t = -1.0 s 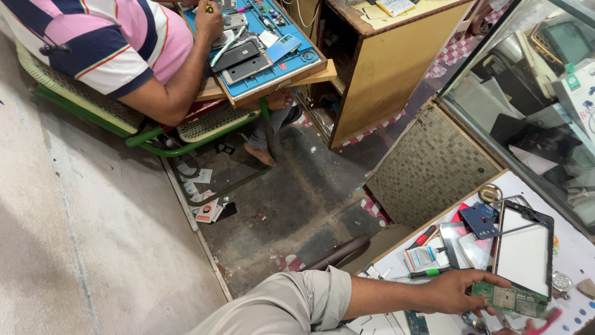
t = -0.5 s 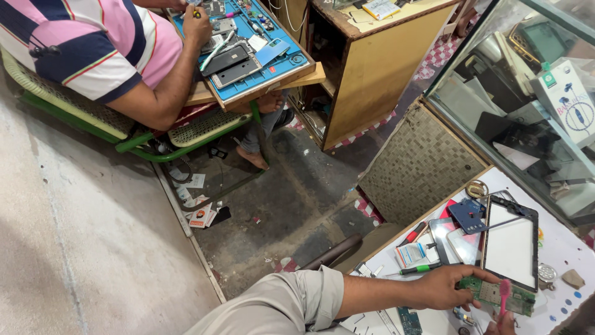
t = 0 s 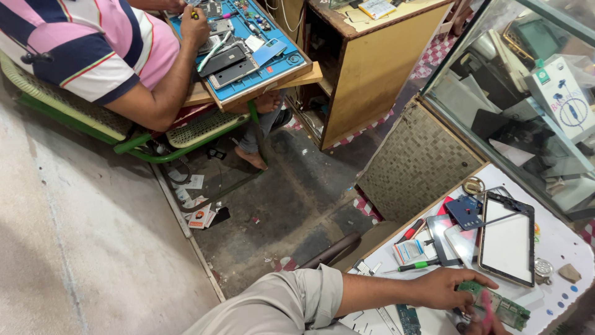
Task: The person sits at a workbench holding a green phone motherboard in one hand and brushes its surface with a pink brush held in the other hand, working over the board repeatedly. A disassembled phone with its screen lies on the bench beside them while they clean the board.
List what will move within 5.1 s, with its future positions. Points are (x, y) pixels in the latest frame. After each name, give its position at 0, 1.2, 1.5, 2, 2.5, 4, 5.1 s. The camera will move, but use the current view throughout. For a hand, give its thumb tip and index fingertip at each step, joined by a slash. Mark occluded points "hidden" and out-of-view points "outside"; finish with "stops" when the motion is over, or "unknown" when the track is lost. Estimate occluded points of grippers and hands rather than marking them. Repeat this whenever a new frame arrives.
green phone motherboard: (496, 305) (487, 316) (490, 317) (494, 317) (496, 311) (494, 298) (486, 300)
pink brush: (487, 312) (452, 317) (453, 320) (457, 321) (461, 320) (476, 329) outside
left hand: (475, 301)/(492, 290) (469, 308)/(493, 303) (466, 309)/(492, 303) (463, 309)/(491, 302) (465, 307)/(491, 299) (475, 308)/(480, 295) (473, 310)/(479, 296)
right hand: (471, 292)/(481, 289) (458, 317)/(471, 318) (457, 321)/(473, 318) (462, 325)/(473, 314) (464, 322)/(477, 314) (475, 326)/(485, 324) (481, 330)/(509, 326)

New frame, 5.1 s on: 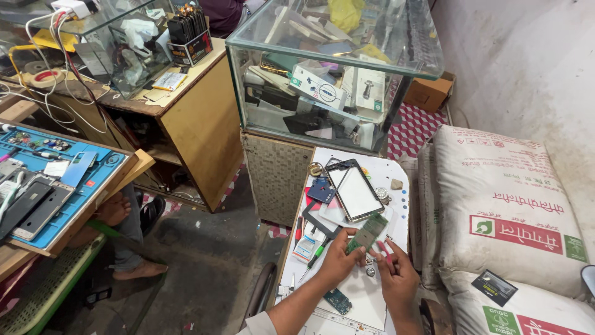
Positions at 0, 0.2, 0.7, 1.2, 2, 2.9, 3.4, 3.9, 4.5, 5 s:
green phone motherboard: (366, 235) (376, 249) (378, 250) (369, 235) stops
pink brush: (386, 255) (389, 255) (392, 253) (378, 238) (371, 243) (369, 240) (362, 239) (368, 236) (361, 241) (364, 239)
left hand: (364, 249)/(362, 236) (370, 256)/(368, 246) (372, 259)/(372, 249) (359, 237)/(365, 234) (348, 230)/(361, 234) (343, 227)/(357, 229) stops
right hand: (377, 257)/(387, 240) (381, 257)/(389, 244) (385, 256)/(398, 241) (382, 256)/(390, 237) (375, 258)/(375, 242) (374, 258)/(375, 242) (373, 259)/(371, 243) (375, 256)/(375, 242) (373, 259)/(372, 246) (372, 258)/(370, 245)

